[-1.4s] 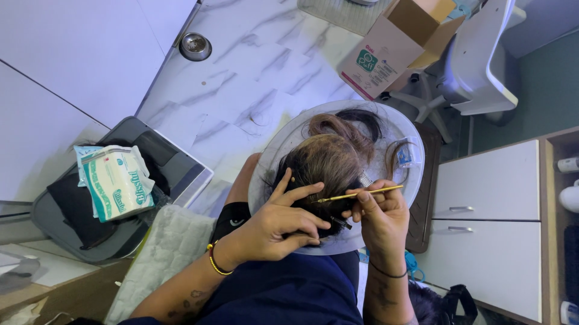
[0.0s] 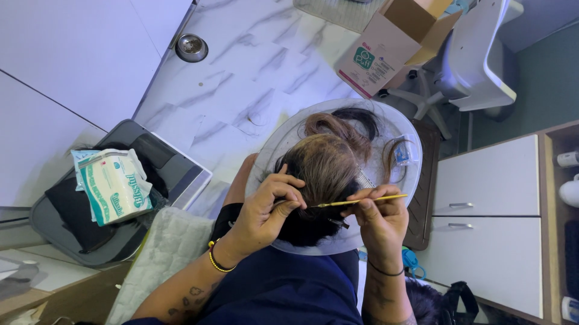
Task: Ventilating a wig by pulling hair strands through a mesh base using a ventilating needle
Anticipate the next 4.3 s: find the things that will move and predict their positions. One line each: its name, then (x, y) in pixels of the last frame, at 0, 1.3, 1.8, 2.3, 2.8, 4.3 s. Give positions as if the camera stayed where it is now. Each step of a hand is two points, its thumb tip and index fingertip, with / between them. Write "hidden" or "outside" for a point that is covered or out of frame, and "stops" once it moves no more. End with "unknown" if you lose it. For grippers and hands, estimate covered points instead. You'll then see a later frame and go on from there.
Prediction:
gold ventilating needle: (360, 200) (362, 201) (363, 194) (356, 194) (357, 193) (371, 174)
left hand: (299, 201)/(298, 203) (313, 235)/(310, 237) (313, 235)/(310, 237) (299, 204)/(296, 200) (297, 200)/(296, 203) (267, 172)/(266, 172)
right hand: (365, 200)/(376, 196) (367, 204)/(381, 198) (369, 196)/(379, 193) (359, 194)/(369, 187) (360, 193)/(372, 186) (361, 184)/(369, 175)

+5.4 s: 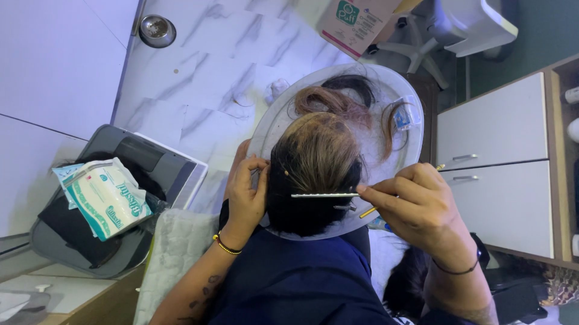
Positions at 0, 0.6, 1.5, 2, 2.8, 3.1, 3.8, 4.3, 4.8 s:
gold ventilating needle: (398, 193) (461, 147) (426, 191) (441, 145) (418, 99) (394, 169) (407, 130) (374, 161) (367, 172)
silver metal comb: (333, 195) (450, 112) (352, 181) (374, 130) (359, 99) (336, 174) (390, 106) (364, 146) (365, 178)
left hand: (265, 168)/(267, 167) (264, 166)/(266, 166) (262, 168)/(264, 165) (261, 169)/(263, 165) (262, 169)/(264, 167) (261, 168)/(265, 168) (248, 193)/(246, 200) (296, 172)/(295, 175) (281, 172)/(278, 173)
right hand: (372, 191)/(361, 188) (444, 125)/(447, 125) (402, 179)/(385, 176) (410, 130)/(400, 134) (386, 97)/(375, 107) (386, 156)/(366, 156) (398, 135)/(394, 125) (371, 165)/(370, 152) (383, 160)/(381, 154)

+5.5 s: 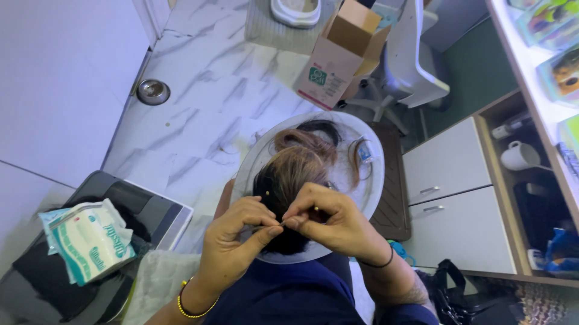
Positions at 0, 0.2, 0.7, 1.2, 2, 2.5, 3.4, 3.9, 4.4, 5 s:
gold ventilating needle: (317, 209) (319, 215) (323, 224) (337, 221) (361, 217) (371, 194) (352, 190) (341, 188) (332, 242) (364, 207)
thin bunch of loose hair strands: (281, 224) (284, 238) (296, 253) (296, 187) (314, 206) (308, 204) (320, 164) (301, 168) (305, 177) (310, 189)
left hand: (279, 228)/(275, 230) (280, 236)/(276, 237) (285, 252)/(282, 259) (256, 206)/(245, 173) (301, 204)/(304, 211) (305, 197)/(305, 205) (308, 166)/(308, 180) (290, 173)/(293, 182) (300, 213)/(321, 193) (304, 198)/(308, 190)
right hand: (288, 222)/(287, 221) (290, 239)/(289, 237) (309, 251)/(306, 251) (349, 178)/(348, 178) (334, 210)/(325, 201) (339, 193)/(328, 174) (334, 170)/(326, 145) (312, 162)/(307, 156) (299, 209)/(284, 190) (318, 190)/(322, 160)

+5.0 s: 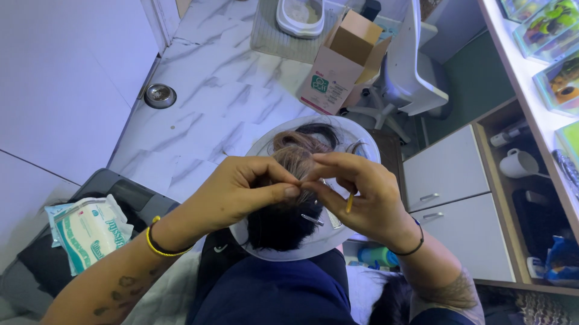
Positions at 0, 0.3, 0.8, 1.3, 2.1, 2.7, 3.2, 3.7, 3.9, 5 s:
gold ventilating needle: (350, 200) (347, 187) (362, 175) (339, 202) (334, 202) (331, 196) (327, 201) (327, 199) (327, 199) (334, 186)
left hand: (295, 193)/(299, 186) (284, 186)/(291, 182) (283, 244)/(284, 245) (286, 239)/(284, 241) (288, 240)/(286, 240) (290, 239)/(287, 239) (279, 214)/(274, 210) (269, 208)/(268, 209) stops
right hand: (308, 185)/(311, 155) (303, 182)/(309, 159) (370, 167)/(350, 174) (333, 204)/(335, 200) (323, 205)/(334, 202) (327, 198)/(334, 193) (327, 201)/(332, 196) (328, 200)/(331, 195) (327, 200)/(331, 195) (335, 187)/(341, 183)

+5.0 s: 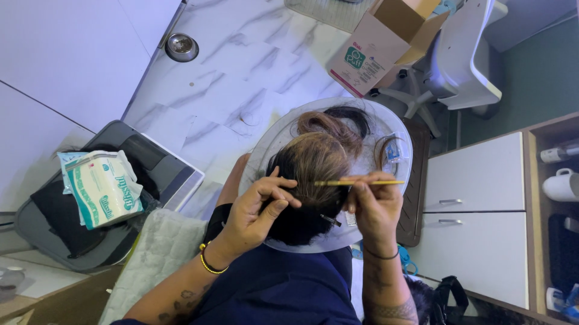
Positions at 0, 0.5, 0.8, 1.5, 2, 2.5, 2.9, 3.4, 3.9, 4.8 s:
gold ventilating needle: (358, 182) (384, 184) (359, 210) (354, 199) (346, 200) (347, 199) (349, 203) (352, 199) (338, 153) (355, 206)
left hand: (285, 199)/(284, 202) (301, 231)/(297, 235) (302, 226)/(298, 232) (306, 228)/(301, 230) (291, 202)/(287, 198) (284, 196)/(283, 199) (289, 198)/(286, 201) (290, 207)/(284, 210) (285, 206)/(282, 207) (309, 230)/(305, 231)
right hand: (359, 184)/(367, 181) (387, 181)/(384, 182) (359, 213)/(370, 211) (354, 200)/(361, 200) (344, 202)/(356, 195) (346, 201)/(356, 194) (348, 204)/(360, 199) (351, 200)/(362, 197) (334, 156)/(344, 152) (356, 208)/(368, 203)

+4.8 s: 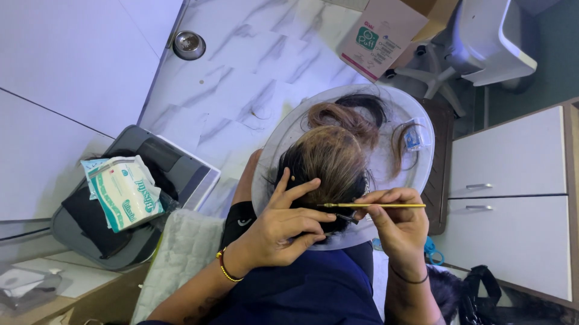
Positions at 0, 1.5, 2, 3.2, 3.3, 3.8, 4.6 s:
gold ventilating needle: (373, 205) (360, 192) (364, 191) (368, 182) (368, 171) (397, 151) (372, 201)
left hand: (324, 234)/(319, 235) (303, 203)/(299, 201) (300, 203)/(295, 206) (292, 205)/(289, 209) (295, 206)/(292, 211) (322, 236)/(319, 240) (323, 233)/(318, 237)
right hand: (374, 207)/(386, 201) (363, 192)/(371, 186) (366, 190)/(375, 184) (370, 182)/(381, 180) (368, 169)/(379, 167) (401, 150)/(403, 155) (371, 205)/(384, 201)

